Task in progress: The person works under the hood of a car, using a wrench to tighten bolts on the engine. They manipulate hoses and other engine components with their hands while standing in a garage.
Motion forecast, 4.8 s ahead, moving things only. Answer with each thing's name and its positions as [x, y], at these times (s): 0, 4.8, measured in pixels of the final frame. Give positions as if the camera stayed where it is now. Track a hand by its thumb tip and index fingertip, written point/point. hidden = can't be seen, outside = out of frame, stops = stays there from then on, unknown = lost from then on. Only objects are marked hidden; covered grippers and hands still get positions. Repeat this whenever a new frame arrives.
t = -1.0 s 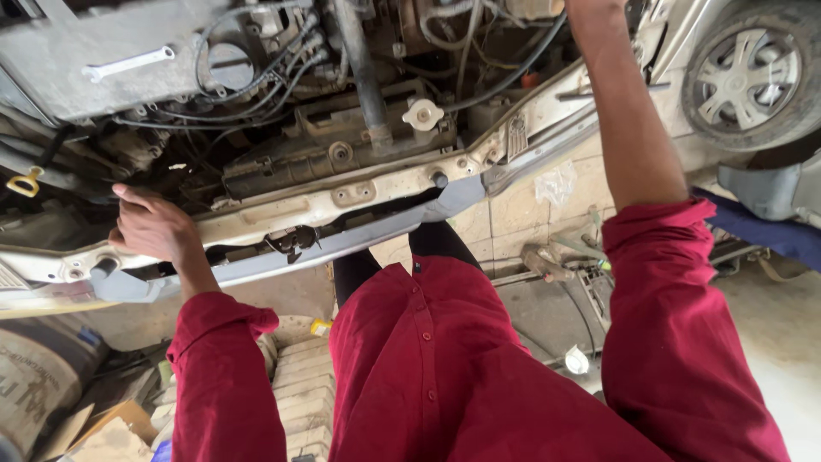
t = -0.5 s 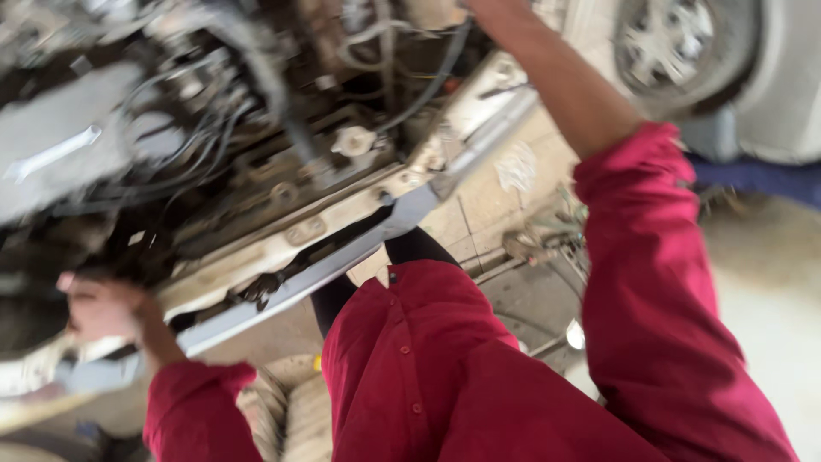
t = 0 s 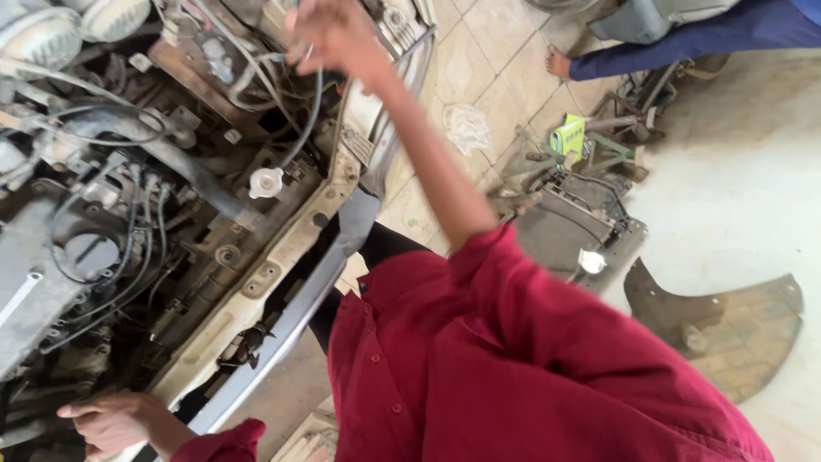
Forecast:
left hand: [44, 413]/[101, 402] [88, 381]/[126, 375]
right hand: [279, 39]/[280, 5] [73, 164]/[60, 165]

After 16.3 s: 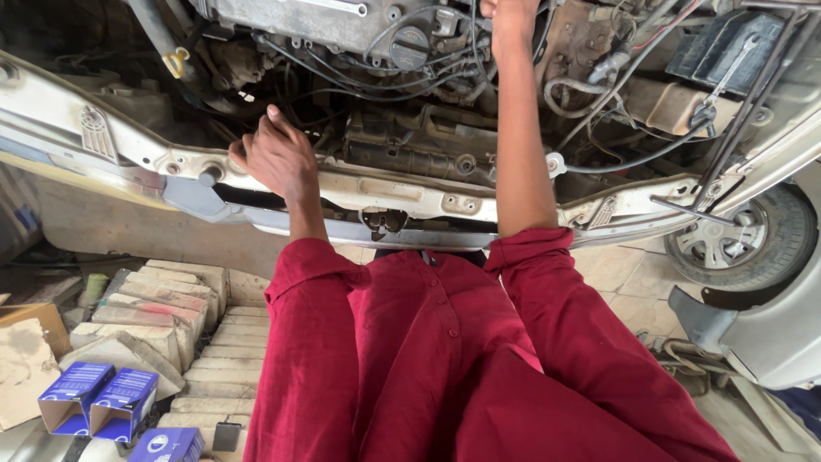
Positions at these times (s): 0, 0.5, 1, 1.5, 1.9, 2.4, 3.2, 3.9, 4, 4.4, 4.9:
small silver wrench: hidden hidden [458, 4] [459, 37] [422, 40] [461, 30] [368, 137] [280, 97] [285, 97] [286, 108] [294, 105]
left hand: [269, 106]/[280, 123] [272, 105]/[277, 120] [271, 106]/[280, 123] [273, 105]/[283, 121] [272, 104]/[281, 119] [283, 102]/[293, 120] [277, 121]/[277, 116] [20, 39]/outside [22, 30]/outside [0, 18]/outside outside

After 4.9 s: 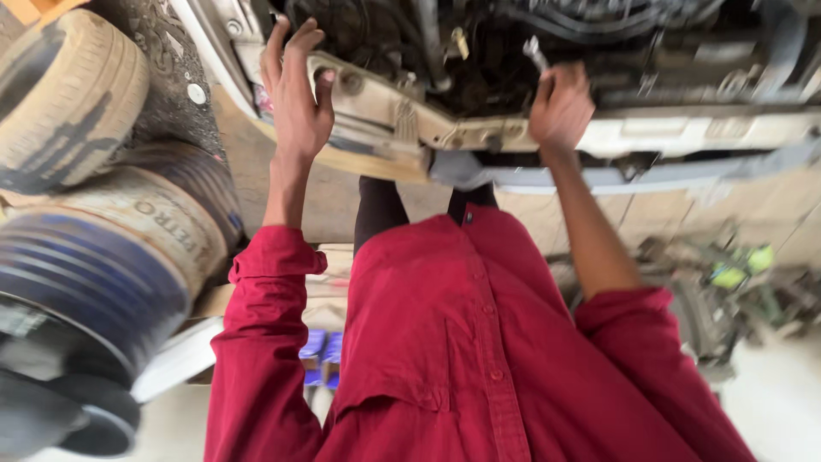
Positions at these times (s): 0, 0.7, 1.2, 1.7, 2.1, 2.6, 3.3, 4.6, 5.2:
small silver wrench: [540, 60] [553, 61] [518, 91] [485, 120] [459, 143] [463, 142] [609, 226] [621, 168] [646, 156]
left hand: [330, 67]/[318, 34] [328, 87]/[326, 67] [339, 83]/[347, 76] [381, 96]/[386, 79] [440, 129]/[451, 123] [443, 128]/[456, 124] [412, 110]/[423, 91] [572, 159]/[567, 151] [602, 155]/[583, 155]

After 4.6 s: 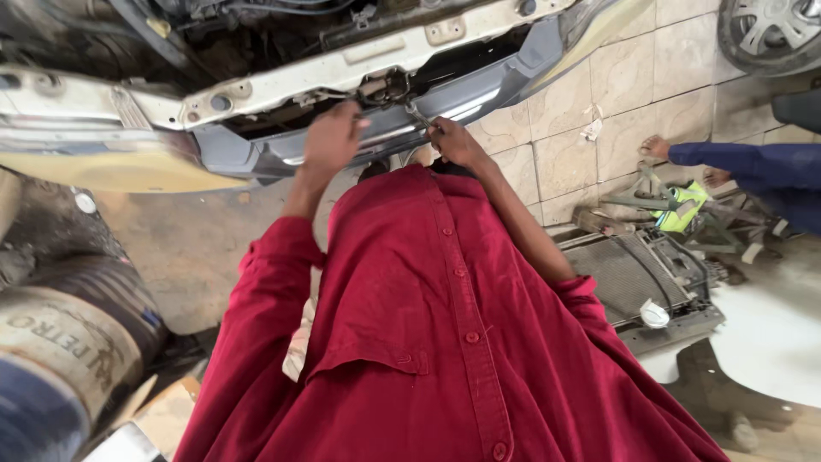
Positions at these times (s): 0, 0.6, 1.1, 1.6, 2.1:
small silver wrench: [422, 119] [428, 97] [416, 76] [404, 54] [400, 65]
left hand: [359, 120]/[353, 115] [386, 108]/[372, 115] [388, 108]/[373, 108] [390, 105]/[378, 113] [404, 104]/[369, 109]
right hand: [430, 127]/[430, 136] [430, 99]/[437, 118] [399, 115]/[418, 73] [402, 94]/[413, 61] [399, 90]/[411, 50]

